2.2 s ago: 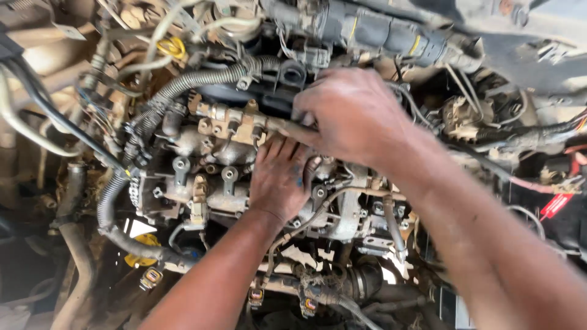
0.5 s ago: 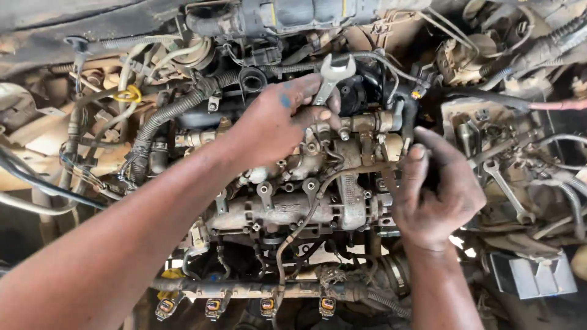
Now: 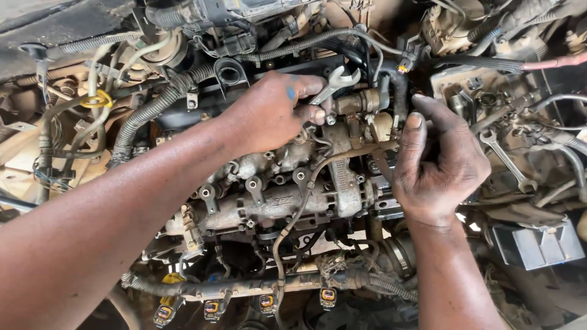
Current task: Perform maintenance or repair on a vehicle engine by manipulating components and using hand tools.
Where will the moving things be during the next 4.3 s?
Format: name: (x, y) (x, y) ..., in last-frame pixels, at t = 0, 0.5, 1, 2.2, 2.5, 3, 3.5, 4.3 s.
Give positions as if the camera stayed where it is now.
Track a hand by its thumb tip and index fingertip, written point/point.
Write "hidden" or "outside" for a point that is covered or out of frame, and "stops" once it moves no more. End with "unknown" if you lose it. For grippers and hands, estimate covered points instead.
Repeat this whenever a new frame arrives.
silver open-end wrench: (327, 92) (219, 114) (252, 153) (353, 82) (303, 96) (134, 117) (217, 115) (217, 113)
left hand: (316, 110)/(326, 107) (246, 136)/(247, 124) (242, 164)/(266, 130) (346, 93)/(359, 72) (306, 107)/(318, 93) (145, 120)/(144, 115) (200, 131)/(205, 103) (196, 134)/(202, 113)
right hand: (420, 111)/(423, 103) (416, 110)/(416, 106) (421, 114)/(418, 107) (451, 99)/(448, 91) (543, 107)/(498, 108) (460, 118)/(437, 147) (452, 127)/(428, 139) (286, 22)/(253, 58)

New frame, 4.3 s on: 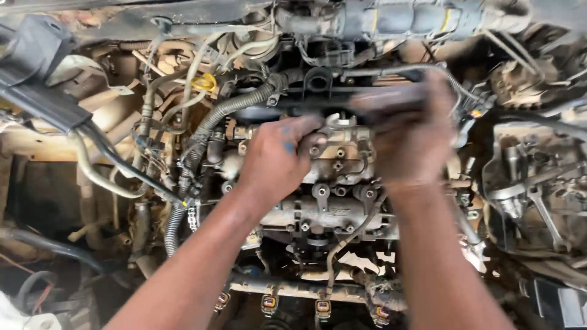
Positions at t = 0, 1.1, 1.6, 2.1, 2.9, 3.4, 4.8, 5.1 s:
silver open-end wrench: (330, 126) (209, 127) (312, 111) (201, 117) (301, 129) hidden (38, 315) (31, 311)
left hand: (303, 141)/(316, 124) (217, 127)/(221, 122) (295, 125)/(314, 107) (209, 116)/(211, 110) (285, 138)/(294, 130) (246, 149)/(251, 132) (21, 326)/(54, 286) (4, 323)/(39, 290)
right hand: (440, 71)/(398, 92) (307, 172)/(312, 161) (308, 172)/(311, 159) (307, 171)/(314, 163) (434, 135)/(393, 155) (199, 57)/(177, 74) (279, 162)/(297, 158) (272, 159)/(291, 162)

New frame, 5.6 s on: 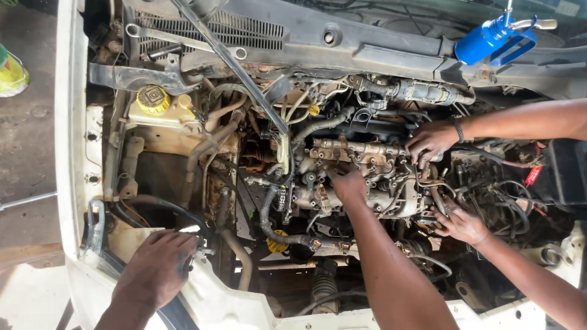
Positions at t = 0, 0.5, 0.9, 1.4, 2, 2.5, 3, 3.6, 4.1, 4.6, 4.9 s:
right hand: (325, 168)/(334, 165) (328, 168)/(337, 169) (331, 161)/(342, 169) (337, 164)/(347, 172) (326, 173)/(340, 174) (327, 165)/(338, 177) (325, 168)/(333, 168) (326, 173)/(334, 172) (355, 172)/(363, 161) (349, 173)/(361, 170) (348, 173)/(363, 174)

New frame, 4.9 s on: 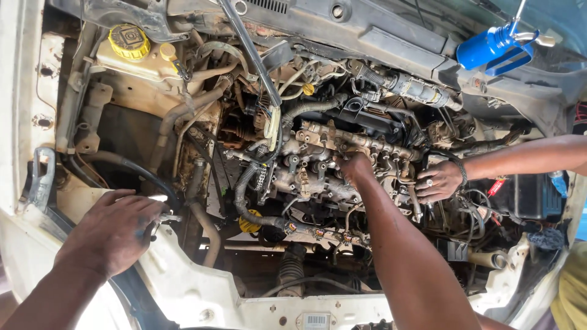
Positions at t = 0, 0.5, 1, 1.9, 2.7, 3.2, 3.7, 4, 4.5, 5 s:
right hand: (332, 159)/(346, 162) (332, 158)/(342, 150) (331, 151)/(349, 157) (336, 153)/(347, 161) (359, 164)/(386, 155) (366, 162)/(384, 153) (365, 164)/(382, 154) (360, 161)/(380, 155) (358, 163)/(366, 164) (358, 165)/(366, 162)

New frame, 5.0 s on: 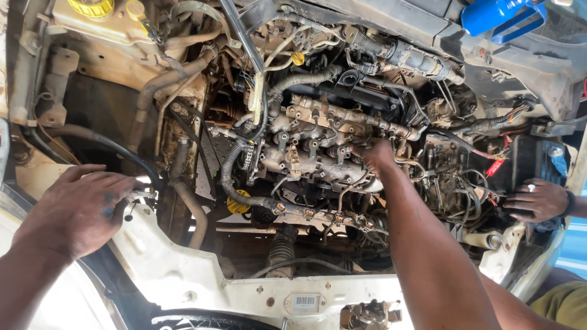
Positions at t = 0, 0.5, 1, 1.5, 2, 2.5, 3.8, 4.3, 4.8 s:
silver open-end wrench: (135, 195) (138, 197) (138, 194) (128, 191) (127, 194) (128, 194) (260, 227) (234, 222) (214, 218)
left hand: (122, 205)/(131, 184) (122, 207)/(133, 181) (125, 203)/(134, 178) (119, 195)/(131, 179) (119, 197)/(130, 180) (117, 198)/(128, 179) (268, 234)/(284, 226) (397, 174)/(396, 156) (375, 164)/(378, 147)
right hand: (349, 149)/(359, 146) (349, 147)/(358, 144) (348, 149)/(363, 148) (384, 155)/(389, 154) (386, 141)/(398, 135) (385, 146)/(393, 148) (316, 255)/(329, 210) (327, 234)/(315, 223) (436, 302)/(425, 279)

